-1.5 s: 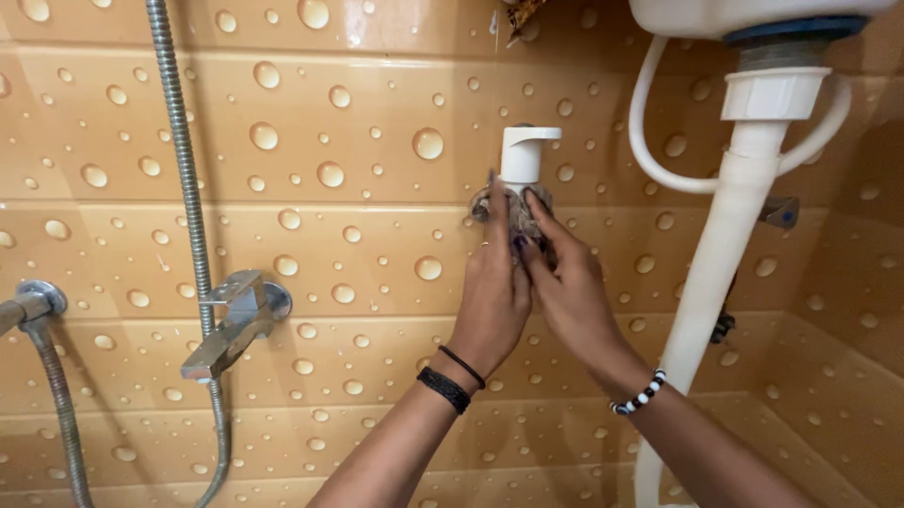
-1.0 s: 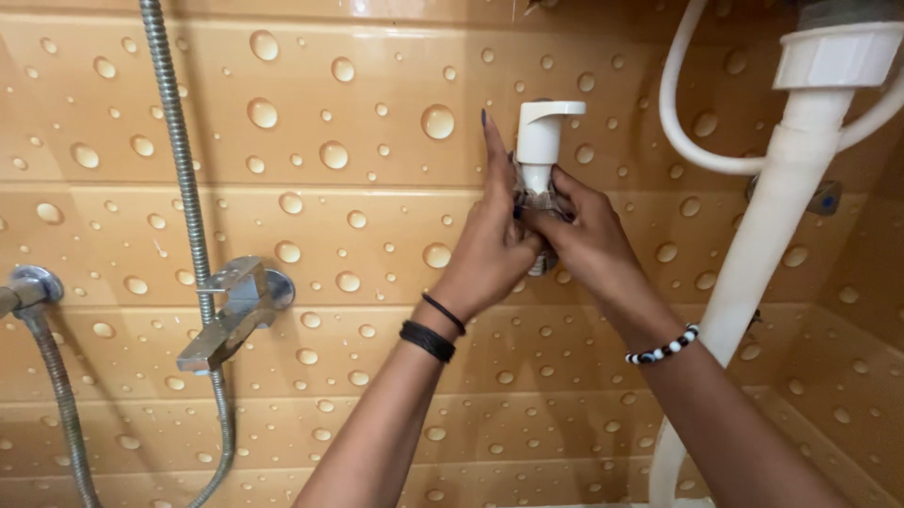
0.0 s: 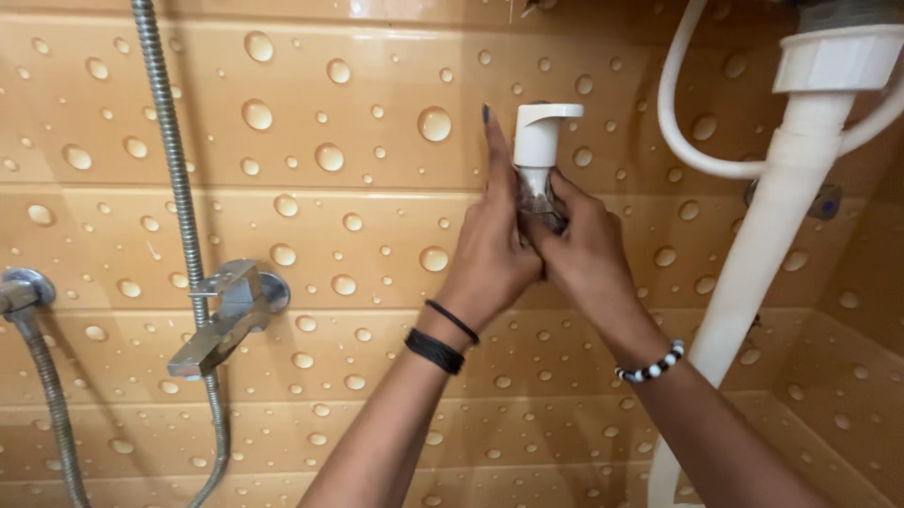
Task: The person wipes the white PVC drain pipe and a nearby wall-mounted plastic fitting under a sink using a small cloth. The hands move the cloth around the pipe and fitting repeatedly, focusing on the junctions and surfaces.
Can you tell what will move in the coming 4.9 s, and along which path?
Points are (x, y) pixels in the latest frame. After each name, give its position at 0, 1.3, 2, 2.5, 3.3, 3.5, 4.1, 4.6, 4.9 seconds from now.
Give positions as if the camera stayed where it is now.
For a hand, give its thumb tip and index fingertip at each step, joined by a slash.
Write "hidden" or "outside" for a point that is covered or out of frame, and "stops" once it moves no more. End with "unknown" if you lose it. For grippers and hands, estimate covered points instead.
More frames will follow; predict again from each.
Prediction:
small grey-brown checked cloth: (540, 212) (532, 242) (546, 280) (530, 190) (563, 193) (556, 209) (556, 210) (545, 234) (577, 243)
left hand: (536, 229)/(476, 109) (535, 245)/(499, 183) (490, 266)/(488, 241) (505, 195)/(511, 166) (520, 186)/(521, 178) (536, 213)/(535, 205) (518, 197)/(515, 184) (546, 237)/(534, 195) (553, 235)/(550, 194)
right hand: (525, 214)/(530, 190) (531, 234)/(535, 242) (564, 272)/(558, 273) (526, 240)/(516, 180) (593, 204)/(576, 168) (567, 204)/(550, 171) (574, 232)/(559, 203) (552, 262)/(553, 220) (584, 247)/(575, 217)

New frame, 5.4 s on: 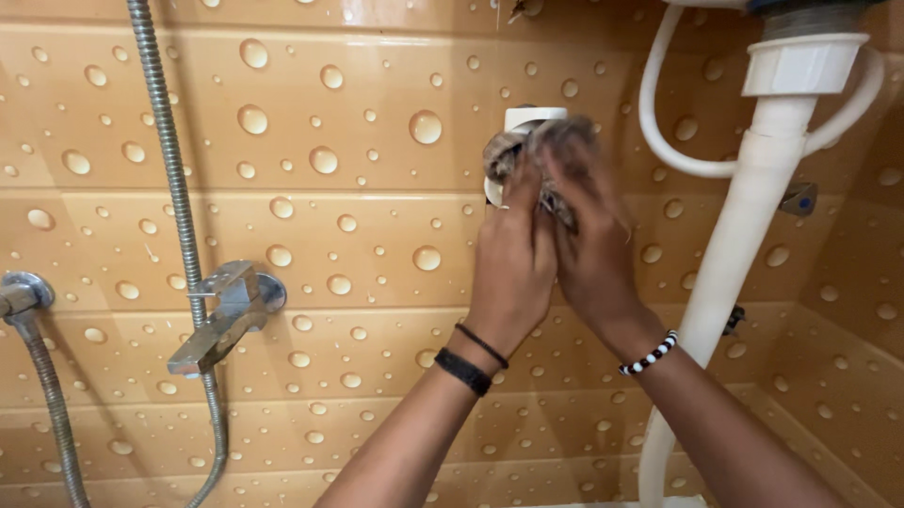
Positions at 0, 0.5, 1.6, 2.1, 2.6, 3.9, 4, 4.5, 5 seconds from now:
small grey-brown checked cloth: (537, 158) (541, 182) (521, 239) (525, 166) (533, 234) (539, 291) (540, 282) (510, 245) (631, 155)
left hand: (537, 211)/(530, 152) (508, 206)/(501, 195) (512, 240)/(508, 214) (516, 192)/(511, 154) (518, 240)/(523, 219) (526, 299)/(529, 281) (507, 277)/(510, 256) (502, 262)/(500, 241) (628, 226)/(599, 161)
right hand: (542, 207)/(543, 145) (524, 218)/(527, 188) (541, 252)/(523, 207) (569, 208)/(539, 166) (554, 256)/(550, 226) (552, 303)/(538, 280) (568, 299)/(553, 274) (528, 250)/(522, 225) (670, 182)/(672, 122)

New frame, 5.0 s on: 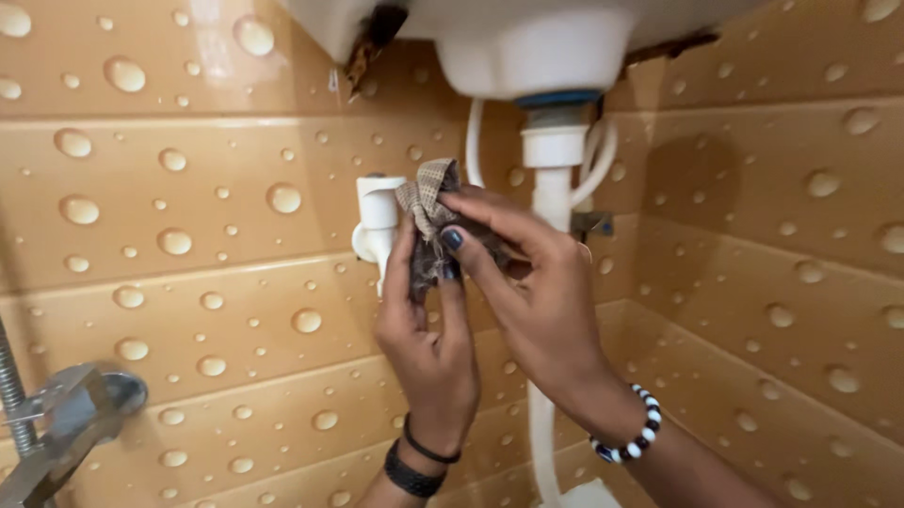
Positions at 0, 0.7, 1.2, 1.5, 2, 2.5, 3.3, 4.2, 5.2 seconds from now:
small grey-brown checked cloth: (435, 226) (665, 116) (622, 122) (618, 117) (620, 128) (619, 155) (630, 129) (624, 131) (623, 158)
left hand: (447, 280)/(416, 230) (649, 236)/(625, 161) (620, 212)/(603, 154) (604, 236)/(604, 187) (611, 230)/(611, 204) (608, 229)/(615, 196) (608, 226)/(611, 202) (619, 218)/(616, 210) (614, 231)/(617, 209)
right hand: (463, 246)/(455, 201) (684, 138)/(688, 101) (641, 139)/(630, 107) (638, 134)/(623, 102) (646, 158)/(629, 124) (630, 165)/(625, 143) (636, 149)/(625, 118) (645, 125)/(632, 116) (638, 152)/(625, 137)

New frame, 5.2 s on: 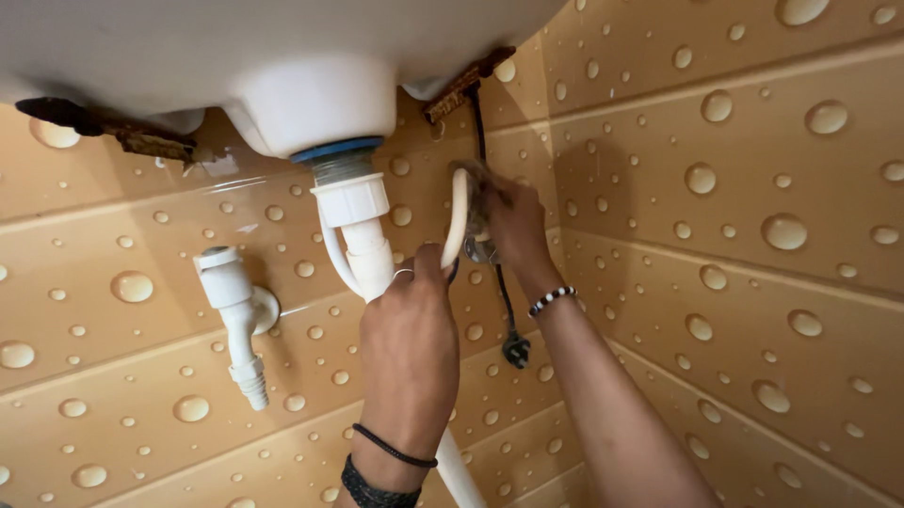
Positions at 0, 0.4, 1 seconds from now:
small grey-brown checked cloth: (476, 190) (457, 181) (447, 215)
left hand: (430, 286)/(434, 261) (424, 298)/(427, 258) (423, 294)/(420, 248)
right hand: (488, 183)/(476, 169) (459, 198)/(471, 155) (473, 207)/(468, 201)

